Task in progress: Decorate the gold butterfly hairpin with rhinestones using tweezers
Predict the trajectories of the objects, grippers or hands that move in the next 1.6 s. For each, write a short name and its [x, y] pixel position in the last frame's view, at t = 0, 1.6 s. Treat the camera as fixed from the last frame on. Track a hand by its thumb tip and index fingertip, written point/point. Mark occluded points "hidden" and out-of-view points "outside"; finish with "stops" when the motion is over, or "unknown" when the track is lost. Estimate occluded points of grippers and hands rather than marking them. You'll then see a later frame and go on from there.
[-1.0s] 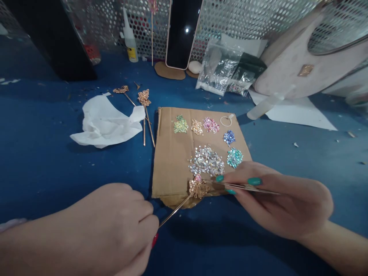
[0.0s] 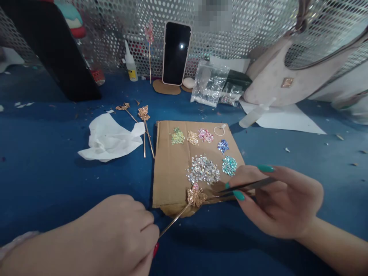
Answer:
metal tweezers: [241, 189] [233, 160]
right hand: [243, 189]/[250, 171] [230, 158]/[225, 158]

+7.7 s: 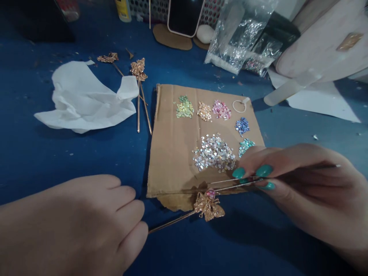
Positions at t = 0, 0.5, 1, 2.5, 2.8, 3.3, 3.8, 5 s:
gold butterfly hairpin with pink rhinestones: hidden hidden [203, 217] [203, 237] stops
metal tweezers: [267, 177] [266, 168] [272, 176] [279, 197] hidden hidden hidden hidden
right hand: [260, 179]/[270, 175] [259, 171]/[263, 164] [264, 177]/[273, 169] [250, 197]/[288, 191] unknown

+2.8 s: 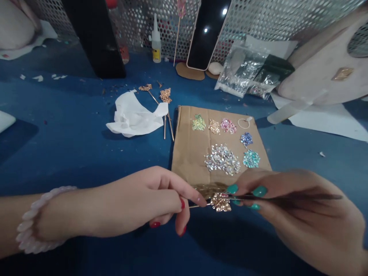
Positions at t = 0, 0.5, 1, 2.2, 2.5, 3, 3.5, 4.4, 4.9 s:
metal tweezers: [275, 198] [265, 216] [263, 216] [261, 217] [263, 217] [275, 213] [278, 211] [283, 213] [282, 213]
left hand: [178, 211]/[209, 212] [173, 217]/[196, 223] [175, 221]/[196, 222] [177, 219]/[195, 220] [178, 219]/[195, 220] [169, 222]/[215, 193] [178, 232]/[216, 188] [192, 245]/[227, 191] [189, 237]/[226, 194]
right hand: [244, 200]/[264, 204] [241, 214]/[247, 217] [240, 218]/[242, 220] [241, 218]/[246, 223] [248, 215]/[252, 218] [256, 213]/[262, 214] [255, 211]/[259, 219] [256, 216]/[256, 216] [259, 216]/[251, 217]

